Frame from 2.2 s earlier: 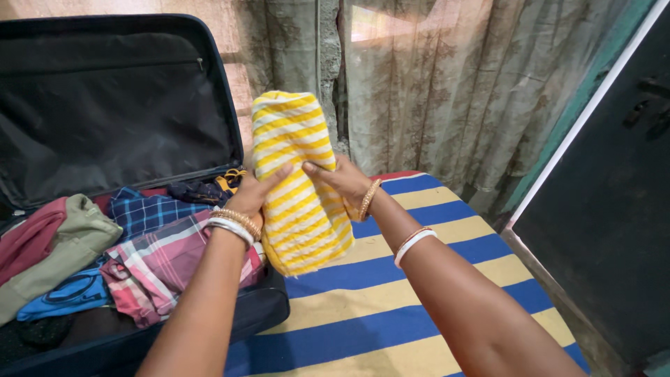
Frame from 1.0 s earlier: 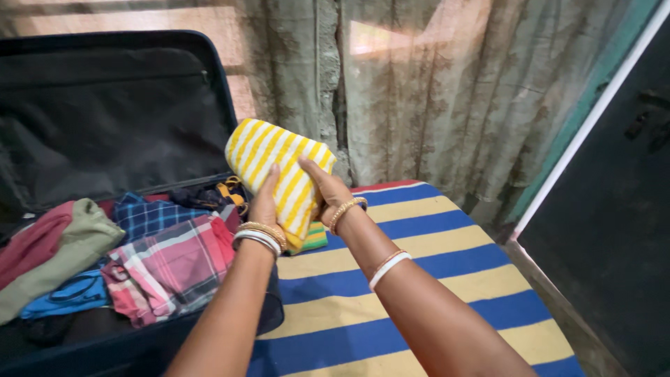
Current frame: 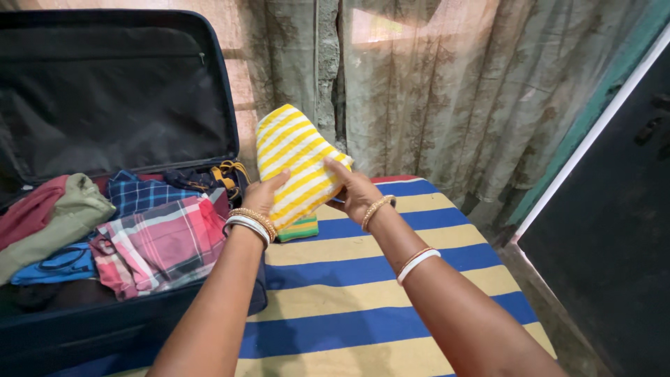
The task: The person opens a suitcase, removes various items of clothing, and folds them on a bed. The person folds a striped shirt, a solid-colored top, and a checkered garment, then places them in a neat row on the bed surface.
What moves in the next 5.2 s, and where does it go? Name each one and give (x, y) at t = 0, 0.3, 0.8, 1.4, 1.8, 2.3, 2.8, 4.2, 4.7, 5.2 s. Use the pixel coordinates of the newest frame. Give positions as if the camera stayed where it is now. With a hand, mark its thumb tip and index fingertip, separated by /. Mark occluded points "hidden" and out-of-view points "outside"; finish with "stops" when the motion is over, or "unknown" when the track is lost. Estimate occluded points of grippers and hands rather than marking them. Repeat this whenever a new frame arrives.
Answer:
yellow and white striped shirt: (298, 170) (303, 182) (311, 183) (342, 198) (344, 209) (344, 202) (337, 210) stops
left hand: (288, 171)/(291, 171) (293, 187)/(297, 185) (298, 185)/(302, 187) (334, 198)/(334, 202) (337, 206)/(332, 216) (335, 203)/(326, 209) (338, 201)/(333, 194) (283, 167)/(287, 172) (261, 156)/(268, 165) (250, 172)/(258, 177)
right hand: (329, 160)/(324, 166) (333, 159)/(323, 178) (332, 169)/(333, 174) (357, 191)/(358, 196) (358, 202)/(360, 206) (338, 198)/(343, 183) (343, 199)/(344, 190) (326, 165)/(331, 164) (312, 153)/(315, 153) (295, 166)/(296, 165)

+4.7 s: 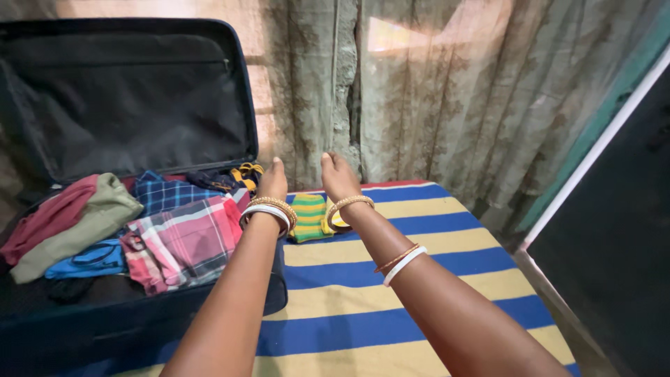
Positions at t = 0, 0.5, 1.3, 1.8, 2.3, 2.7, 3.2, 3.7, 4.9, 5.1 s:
navy top with orange trim: (227, 180) (227, 180) (227, 180) (227, 180) (227, 180) (227, 180) (225, 185) (206, 178) (221, 213) (230, 213)
left hand: (275, 157)/(281, 165) (265, 171)/(272, 176) (178, 170)/(191, 179) (185, 169)/(198, 175) (212, 185)/(204, 175) (216, 189)/(206, 175) (218, 193)/(214, 186) (207, 184)/(191, 173) (204, 208)/(210, 202) (206, 201)/(210, 202)
right hand: (326, 153)/(327, 153) (310, 166)/(310, 165) (226, 171)/(236, 176) (219, 175)/(231, 178) (225, 187)/(234, 186) (211, 190)/(232, 173) (217, 194)/(226, 193) (201, 181)/(210, 175) (214, 173)/(213, 184) (217, 169)/(222, 181)

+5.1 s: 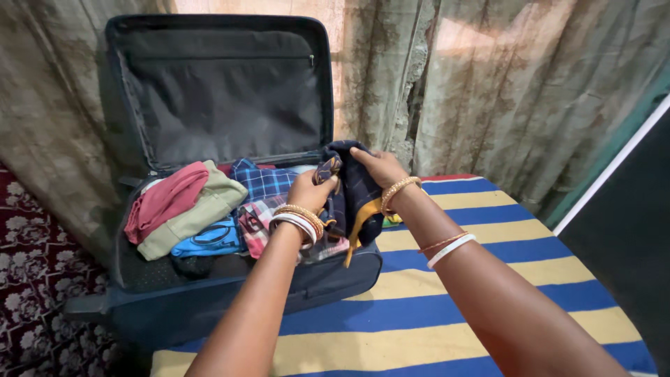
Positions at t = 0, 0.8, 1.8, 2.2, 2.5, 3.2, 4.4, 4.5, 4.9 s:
navy top with orange trim: (351, 192) (412, 194) (419, 203) (425, 197) (423, 219) (427, 199) (429, 186) (430, 192) (419, 189)
left hand: (335, 180)/(332, 182) (399, 171)/(391, 165) (416, 165)/(407, 174) (433, 148)/(423, 158) (432, 150)/(421, 152) (416, 154)/(414, 160) (428, 163)/(432, 163) (423, 153)/(429, 154) (405, 152)/(409, 150)
right hand: (354, 150)/(351, 161) (417, 168)/(415, 160) (439, 159)/(429, 166) (431, 159)/(427, 162) (434, 164)/(427, 156) (436, 148)/(435, 143) (450, 115)/(441, 115) (456, 115)/(443, 121) (444, 152)/(430, 153)

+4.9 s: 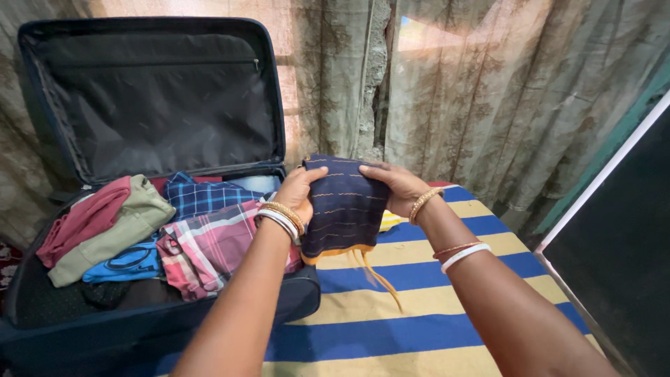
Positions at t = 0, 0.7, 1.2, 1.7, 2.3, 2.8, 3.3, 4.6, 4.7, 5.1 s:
navy top with orange trim: (343, 207) (342, 204) (348, 209) (336, 183) (336, 184) (335, 191) (335, 197) (367, 201) (370, 207) (366, 194)
left hand: (325, 168)/(330, 166) (334, 180)/(319, 146) (328, 184)/(317, 172) (299, 182)/(338, 201) (326, 175)/(335, 173) (309, 179)/(323, 177) (308, 186)/(320, 186) (339, 173)/(354, 175) (340, 176)/(357, 180) (328, 163)/(343, 166)
right hand: (363, 168)/(353, 168) (371, 167)/(367, 148) (359, 190)/(371, 175) (347, 170)/(351, 162) (336, 177)/(335, 178) (362, 183)/(360, 169) (373, 183)/(358, 170) (382, 172)/(383, 165) (386, 166)/(384, 162) (394, 153)/(368, 167)

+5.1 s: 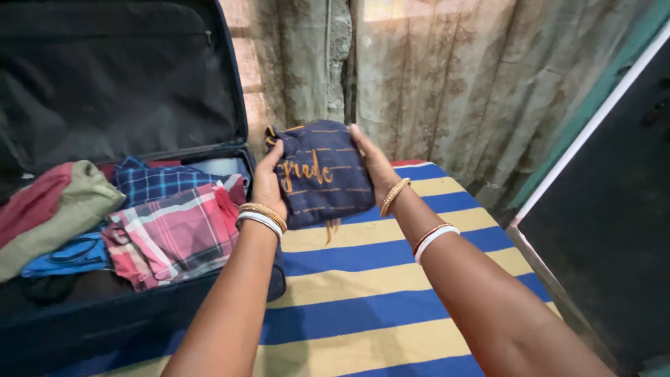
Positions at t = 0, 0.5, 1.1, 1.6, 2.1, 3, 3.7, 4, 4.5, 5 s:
navy top with orange trim: (321, 174) (348, 193) (360, 240) (362, 246) stops
left hand: (281, 142)/(299, 145) (336, 171)/(336, 171) (346, 234)/(345, 237) (366, 226)/(358, 202) (366, 233)/(354, 212) (353, 205)/(337, 196) (308, 153)/(292, 147) (266, 149)/(251, 145) (191, 183)/(182, 180) (173, 208)/(156, 200)
right hand: (351, 129)/(326, 145) (360, 187)/(356, 184) (371, 230)/(371, 227) (366, 227)/(365, 203) (368, 231)/(367, 210) (359, 204)/(365, 190) (340, 155)/(346, 146) (311, 152)/(317, 144) (252, 172)/(256, 169) (213, 216)/(218, 194)

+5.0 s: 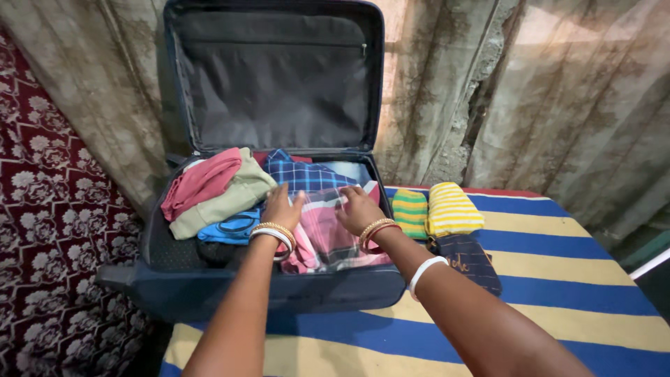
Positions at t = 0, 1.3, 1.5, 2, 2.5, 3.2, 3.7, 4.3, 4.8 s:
pink plaid shirt: (327, 230) (329, 231) (335, 212) (366, 199) (414, 209) (477, 227) (437, 221) (459, 228) (461, 220)
left hand: (302, 195)/(284, 184) (314, 237)/(283, 207) (296, 213)/(265, 210) (324, 199)/(339, 204) (414, 182)/(392, 163) (465, 177)/(417, 132) (443, 156)/(431, 143) (469, 159)/(451, 171) (480, 132)/(471, 143)
right hand: (339, 209)/(344, 189) (330, 238)/(339, 225) (344, 209)/(349, 200) (397, 168)/(381, 175) (416, 170)/(404, 184) (481, 162)/(478, 156) (486, 182)/(483, 162) (482, 147)/(484, 138) (500, 132)/(489, 132)

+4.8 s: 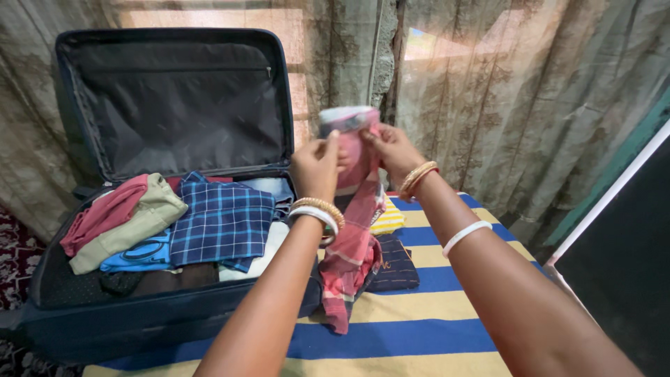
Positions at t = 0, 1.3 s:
pink plaid shirt: (351, 215) (337, 232)
left hand: (336, 132)/(341, 144) (315, 139)/(300, 160)
right hand: (365, 133)/(359, 134) (351, 157)/(356, 167)

